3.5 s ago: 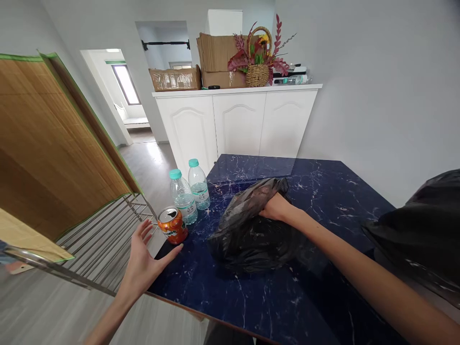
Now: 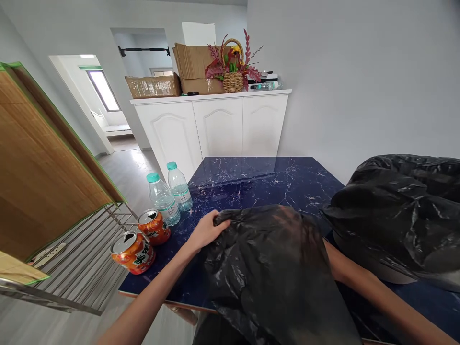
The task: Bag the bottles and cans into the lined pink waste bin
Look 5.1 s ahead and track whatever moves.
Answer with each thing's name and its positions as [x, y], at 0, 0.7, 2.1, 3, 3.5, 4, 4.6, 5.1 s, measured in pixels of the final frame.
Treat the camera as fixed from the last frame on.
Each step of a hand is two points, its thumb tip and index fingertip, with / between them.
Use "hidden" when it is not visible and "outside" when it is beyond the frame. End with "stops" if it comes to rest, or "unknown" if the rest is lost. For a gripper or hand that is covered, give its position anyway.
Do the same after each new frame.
loose black plastic bag: [270, 273] [241, 259] [251, 244] [254, 255] [252, 245] [248, 235] [245, 237] [236, 237]
left hand: [231, 221]/[223, 223] [220, 254]/[219, 225] [213, 252]/[212, 225] [219, 260]/[221, 233] [216, 295]/[221, 264] [204, 250]/[204, 239] [214, 264]/[221, 239] [203, 298]/[205, 249]
right hand: [290, 248]/[278, 224] [251, 344]/[234, 287] [340, 300]/[310, 284] [254, 223]/[251, 206] [326, 289]/[298, 281] [276, 200]/[277, 202] [230, 232]/[223, 215] [244, 224]/[238, 208]

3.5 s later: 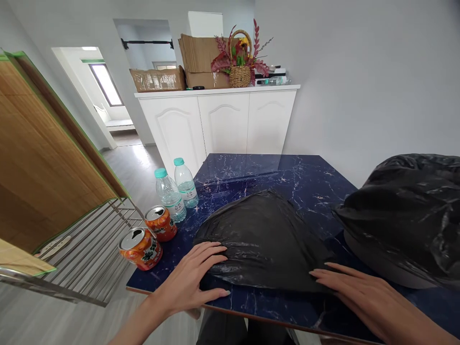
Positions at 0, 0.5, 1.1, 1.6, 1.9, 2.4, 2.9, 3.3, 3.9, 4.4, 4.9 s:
loose black plastic bag: [262, 243] [259, 233] [254, 234] [245, 234] [242, 244] [251, 246] [248, 246] [251, 240] [244, 240] [242, 237] [256, 238]
left hand: [226, 293]/[230, 262] [213, 247]/[212, 235] [223, 261]/[230, 236] [212, 295]/[215, 246] [193, 312]/[210, 295] [244, 287]/[254, 256] [245, 281]/[250, 243] [234, 267]/[238, 252] [235, 244]/[248, 226] [235, 252]/[240, 233] [253, 233]/[244, 225]
right hand: [341, 290]/[311, 281] [290, 197]/[289, 200] [238, 229]/[232, 212] [253, 221]/[246, 205] [227, 340]/[209, 266] [250, 228]/[249, 218] [255, 257]/[248, 229] [273, 258]/[257, 253] [248, 248]/[240, 226] [250, 245]/[240, 225] [294, 272]/[283, 242]

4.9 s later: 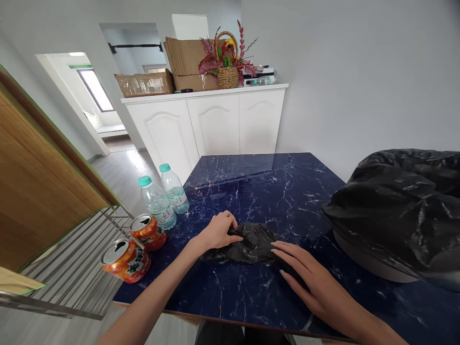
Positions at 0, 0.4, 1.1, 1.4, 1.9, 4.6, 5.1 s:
loose black plastic bag: [247, 243] [274, 212] [323, 182] [321, 179] [314, 180] [318, 184] [318, 184]
pink waste bin: [388, 249] [388, 249] [388, 249] [388, 249] [388, 249] [388, 249] [337, 235]
black bin liner: [399, 209] [399, 209] [399, 209] [399, 209] [399, 209] [399, 209] [336, 201]
left hand: [243, 239]/[235, 231] [264, 211]/[255, 204] [314, 177]/[311, 165] [299, 179]/[309, 168] [316, 199]/[316, 187] [219, 262]/[226, 239] [219, 262]/[226, 240]
right hand: [283, 277]/[271, 247] [306, 270]/[294, 247] [303, 262]/[291, 237] stops

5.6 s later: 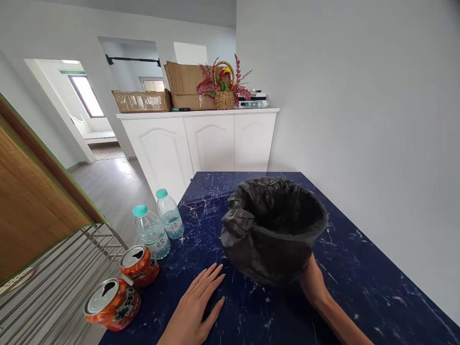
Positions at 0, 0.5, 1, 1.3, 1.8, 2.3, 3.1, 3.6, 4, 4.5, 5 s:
clear water bottle with teal cap: [170, 215] [170, 215] [170, 215] [172, 216] [225, 161] [250, 213] hidden hidden hidden hidden hidden
clear water bottle with teal cap: [152, 232] [152, 232] [152, 232] [152, 232] [152, 232] [152, 232] [152, 232] [165, 167] [273, 205] hidden hidden
pink waste bin: [272, 251] [263, 248] [263, 258] stops
black bin liner: [273, 225] [263, 223] [266, 227] [266, 227] [266, 227] [266, 227] [266, 227] [266, 227] [266, 227] [270, 224] [262, 220]
left hand: [221, 301]/[228, 273] [222, 303]/[229, 274] [166, 199]/[166, 190] [172, 196]/[171, 191] [213, 137]/[202, 114] [254, 210]/[257, 197] [160, 201]/[155, 190] [150, 158]/[143, 143] [279, 199]/[280, 185] [276, 191]/[278, 190] [268, 161]/[260, 179]
right hand: [300, 248]/[293, 236] [301, 232]/[282, 230] [296, 235]/[286, 240] [296, 235]/[285, 240] [296, 236]/[283, 238] [294, 235]/[282, 237] [292, 237]/[281, 239] [291, 237]/[280, 238] [291, 236]/[279, 238] [291, 235]/[281, 242] [291, 235]/[281, 242]

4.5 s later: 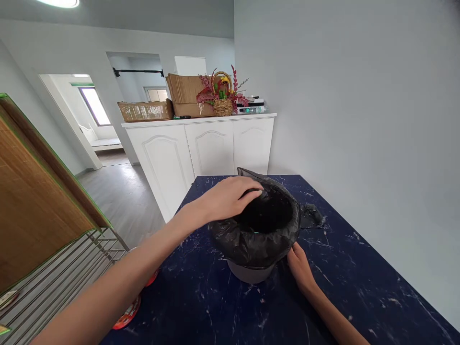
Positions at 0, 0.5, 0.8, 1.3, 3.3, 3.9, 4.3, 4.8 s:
orange soda can: [152, 278] [152, 278] [152, 278] [146, 269] [247, 205] stops
orange soda can: [127, 314] [127, 314] [127, 314] [127, 314] hidden [254, 202] [262, 220] [262, 220]
black bin liner: [257, 225] [251, 222] [252, 229] [252, 229] [252, 229] [252, 229] [252, 229] [250, 236]
left hand: [263, 195]/[268, 194] [258, 167]/[254, 183] [195, 198]/[194, 198] [144, 268]/[147, 252] unknown

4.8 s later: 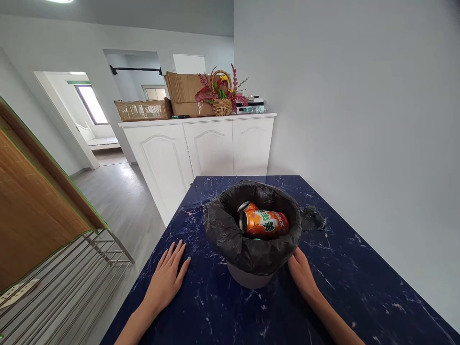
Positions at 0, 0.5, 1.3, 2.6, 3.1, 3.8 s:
orange soda can: [264, 223] [264, 223] [264, 223] [262, 213] [264, 201] [263, 191]
pink waste bin: [252, 265] [250, 264] [250, 253] stops
black bin liner: [252, 241] [251, 241] [250, 239] [255, 197] [252, 190] [253, 176]
left hand: [189, 261]/[187, 243] [186, 265]/[186, 244] [197, 243]/[201, 239] [216, 144]/[210, 141] [215, 138]/[207, 140] [213, 100]/[201, 105]
right hand: [283, 244]/[277, 249] [281, 245]/[275, 244] [299, 216]/[287, 228] [297, 167]/[308, 167] [293, 162]/[307, 163] [298, 142]/[311, 144]

